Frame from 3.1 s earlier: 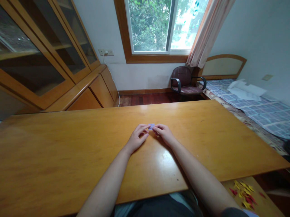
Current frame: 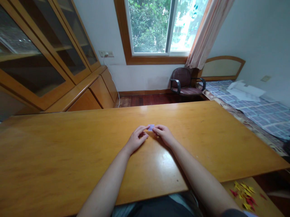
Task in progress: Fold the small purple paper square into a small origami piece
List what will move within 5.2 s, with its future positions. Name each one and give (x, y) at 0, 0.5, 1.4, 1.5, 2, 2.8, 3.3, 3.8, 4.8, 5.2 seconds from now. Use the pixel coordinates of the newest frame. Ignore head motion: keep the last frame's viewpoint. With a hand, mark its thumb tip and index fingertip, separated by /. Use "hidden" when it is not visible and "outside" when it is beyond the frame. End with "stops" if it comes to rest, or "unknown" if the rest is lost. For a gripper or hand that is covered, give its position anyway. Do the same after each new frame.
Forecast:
small purple folded paper: (151, 127) (151, 127) (149, 130) (148, 131) (148, 134) (147, 136) (148, 133) (148, 133) (149, 130) (149, 130)
left hand: (148, 135)/(150, 127) (147, 136)/(151, 127) (147, 133)/(147, 125) (147, 133)/(147, 126) (147, 134)/(148, 135) (147, 133)/(147, 137) (147, 134)/(147, 137) (147, 133)/(146, 136) stops
right hand: (153, 129)/(153, 132) (153, 129)/(153, 132) (151, 131)/(152, 134) (150, 132)/(151, 134) (149, 135)/(149, 137) (149, 136)/(149, 138) (150, 134)/(151, 136) stops

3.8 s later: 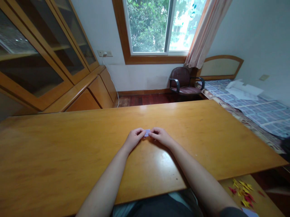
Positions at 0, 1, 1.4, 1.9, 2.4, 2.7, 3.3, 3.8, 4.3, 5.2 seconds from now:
left hand: (146, 132)/(145, 136) (145, 132)/(146, 133) (145, 132)/(146, 134) (145, 132)/(148, 128) (145, 132)/(148, 129) (144, 132)/(148, 129) (145, 132)/(148, 129) (143, 131)/(147, 131) (145, 131)/(144, 134) (146, 131)/(147, 132)

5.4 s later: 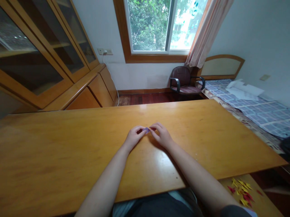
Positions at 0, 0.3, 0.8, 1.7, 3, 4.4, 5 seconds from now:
left hand: (147, 131)/(147, 131) (148, 132)/(148, 132) (147, 131)/(146, 130) (146, 130)/(144, 126) (145, 131)/(144, 123) (147, 133)/(146, 126) (148, 134)/(148, 127)
right hand: (151, 131)/(149, 129) (150, 133)/(148, 130) (148, 134)/(147, 130) (148, 135)/(146, 135) (148, 135)/(146, 134) (149, 132)/(149, 133) (150, 131)/(150, 132)

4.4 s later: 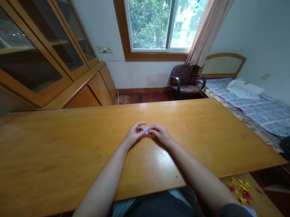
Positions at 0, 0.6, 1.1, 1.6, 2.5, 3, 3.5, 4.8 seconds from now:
right hand: (149, 131)/(149, 132) (150, 130)/(150, 131) (149, 130)/(149, 131) (149, 130)/(149, 129) (150, 130)/(150, 130) (150, 130)/(151, 130) (149, 130)/(151, 126) (150, 130)/(151, 126)

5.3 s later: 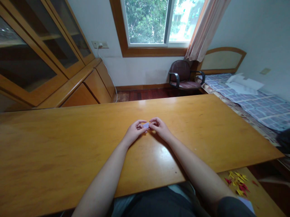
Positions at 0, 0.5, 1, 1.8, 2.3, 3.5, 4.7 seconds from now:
left hand: (148, 129)/(146, 123) (148, 129)/(147, 124) (148, 129)/(147, 124) (149, 129)/(147, 124) (148, 129)/(147, 123) (145, 126)/(143, 121) (147, 127)/(145, 130)

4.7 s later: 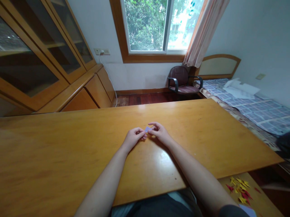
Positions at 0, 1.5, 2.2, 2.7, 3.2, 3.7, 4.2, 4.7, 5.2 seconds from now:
right hand: (148, 132)/(149, 125) (148, 131)/(149, 126) (149, 130)/(150, 126) (148, 130)/(149, 128) (148, 131)/(148, 128) (148, 132)/(147, 130) (147, 132)/(147, 132) stops

